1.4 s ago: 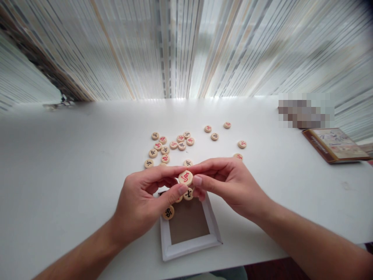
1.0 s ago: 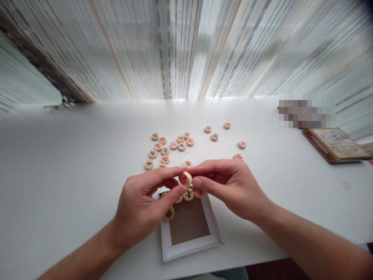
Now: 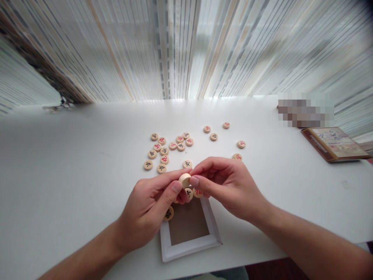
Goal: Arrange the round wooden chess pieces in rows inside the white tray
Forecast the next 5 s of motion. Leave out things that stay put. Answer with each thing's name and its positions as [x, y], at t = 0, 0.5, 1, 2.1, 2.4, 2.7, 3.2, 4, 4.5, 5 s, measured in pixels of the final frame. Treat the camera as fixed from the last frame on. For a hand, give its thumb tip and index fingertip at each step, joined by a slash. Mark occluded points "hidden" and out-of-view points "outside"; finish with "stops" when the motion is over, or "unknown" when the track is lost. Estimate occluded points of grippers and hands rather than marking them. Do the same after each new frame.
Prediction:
round wooden chess piece with red horse character: [185, 181] [186, 181] [187, 186] [191, 193] [191, 195] [190, 195] [188, 191] [186, 182] [185, 192] [185, 207]
left hand: [181, 182]/[198, 170] [185, 183]/[194, 168] [195, 196]/[191, 179] [193, 202]/[199, 186] [192, 203]/[203, 188] [195, 205]/[199, 184] [182, 189]/[199, 182] [182, 184]/[189, 175] [192, 189]/[204, 188] [157, 160]/[170, 159]
right hand: [184, 191]/[190, 179] [184, 182]/[191, 191] [184, 208]/[189, 188] [188, 220]/[194, 197] [183, 215]/[195, 199] [188, 209]/[195, 200] [187, 212]/[193, 195] [185, 200]/[181, 184] [186, 200]/[177, 185] [186, 211]/[184, 206]

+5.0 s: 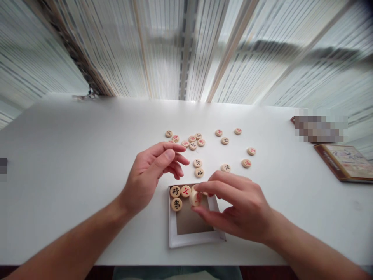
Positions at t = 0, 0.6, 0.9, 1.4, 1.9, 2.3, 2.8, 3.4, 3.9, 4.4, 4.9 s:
round wooden chess piece with red horse character: [196, 198] [190, 210] [189, 209] [188, 206] [188, 205] stops
left hand: [178, 151]/[187, 153] [185, 161]/[190, 162] [187, 162]/[190, 163] [187, 165]/[192, 165] [188, 165]/[192, 164] [182, 159]/[188, 159] [164, 144]/[171, 148] [162, 142]/[169, 146] [166, 144]/[172, 148] [165, 142]/[171, 147] [169, 145]/[173, 149]
right hand: [197, 201]/[196, 197] [189, 215]/[194, 216] [188, 211]/[192, 217] [190, 209]/[190, 214] [190, 207]/[191, 213] [191, 202]/[196, 210] [215, 153]/[221, 168] [211, 156]/[217, 168] [209, 159]/[214, 171] [208, 161]/[211, 172] [204, 166]/[208, 177]

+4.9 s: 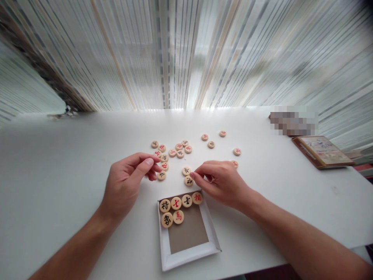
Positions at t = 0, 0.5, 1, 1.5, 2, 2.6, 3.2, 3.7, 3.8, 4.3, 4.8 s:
round wooden chess piece with red horse character: [173, 153] [173, 153] [173, 153] [173, 153] [173, 158] [173, 164] [187, 188] stops
left hand: [154, 159]/[159, 161] [153, 159]/[159, 162] [140, 149]/[145, 152] [162, 157]/[166, 153] [172, 163]/[179, 162] [176, 166]/[180, 162] [197, 193]/[193, 184] [186, 191]/[193, 186] [187, 193]/[195, 187] [189, 191]/[198, 179] [192, 202]/[194, 181]
right hand: [193, 174]/[198, 185] [220, 138]/[218, 142] [202, 159]/[197, 166] [197, 167]/[188, 172] [198, 168]/[189, 169] [196, 172]/[187, 173] [187, 187]/[188, 201] [187, 191]/[189, 199] [185, 192]/[189, 200] [185, 191]/[188, 187] [186, 205]/[189, 189]

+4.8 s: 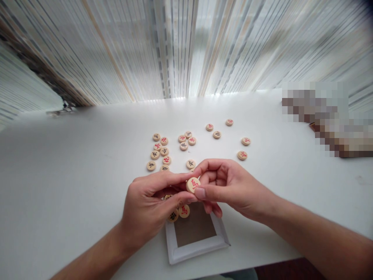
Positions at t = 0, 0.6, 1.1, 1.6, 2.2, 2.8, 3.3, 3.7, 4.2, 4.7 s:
round wooden chess piece with red horse character: [194, 185] [197, 192] [197, 191] [197, 192] [198, 193] [197, 192] [196, 187] [195, 185] [195, 184] [194, 181]
left hand: [197, 196]/[199, 175] [201, 201]/[208, 183] [197, 198]/[203, 179] [198, 200]/[206, 183] [197, 201]/[207, 183] [197, 201]/[206, 180] [191, 195]/[201, 177] [189, 192]/[198, 177] [190, 189]/[192, 181] [195, 191]/[193, 172]
right hand: [191, 201]/[193, 184] [191, 203]/[202, 192] [196, 218]/[199, 191] [188, 199]/[202, 195] [187, 208]/[201, 196] [193, 222]/[202, 198] [193, 221]/[200, 193] [187, 203]/[194, 188] [189, 211]/[186, 185] [193, 198]/[186, 175]

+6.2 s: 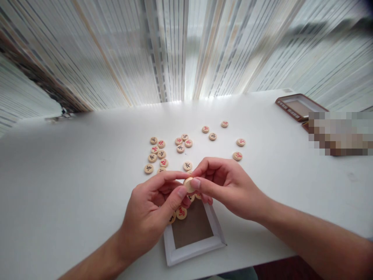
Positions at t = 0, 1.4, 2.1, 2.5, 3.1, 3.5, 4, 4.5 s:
round wooden chess piece with red horse character: [190, 185] [191, 189] [194, 192] [195, 192] [191, 194] [190, 188] [188, 183] [187, 186]
left hand: [188, 185]/[192, 179] [193, 199]/[198, 180] [190, 199]/[199, 185] [192, 200]/[199, 183] [186, 192]/[200, 185] [193, 198]/[194, 178] [194, 197]/[189, 176] [188, 182]/[198, 183]
right hand: [183, 194]/[193, 185] [183, 192]/[194, 192] [183, 211]/[196, 194] [182, 213]/[197, 194] [182, 205]/[193, 196] [185, 200]/[184, 186] [185, 205]/[187, 177] [193, 192]/[173, 184]

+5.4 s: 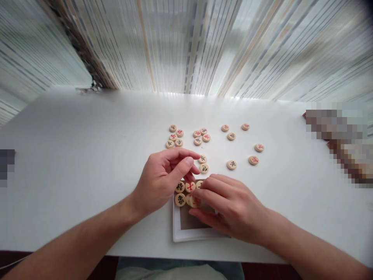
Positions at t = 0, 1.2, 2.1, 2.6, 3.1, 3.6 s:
left hand: [194, 158]/[201, 160] [194, 162]/[202, 161] [172, 139]/[178, 143] [172, 141]/[176, 148] [173, 142]/[179, 149] [174, 144]/[179, 149]
right hand: [192, 206]/[196, 203] [193, 204]/[190, 205] [222, 147]/[219, 153] [221, 148]/[218, 154] [218, 152]/[216, 158] [216, 154]/[215, 162]

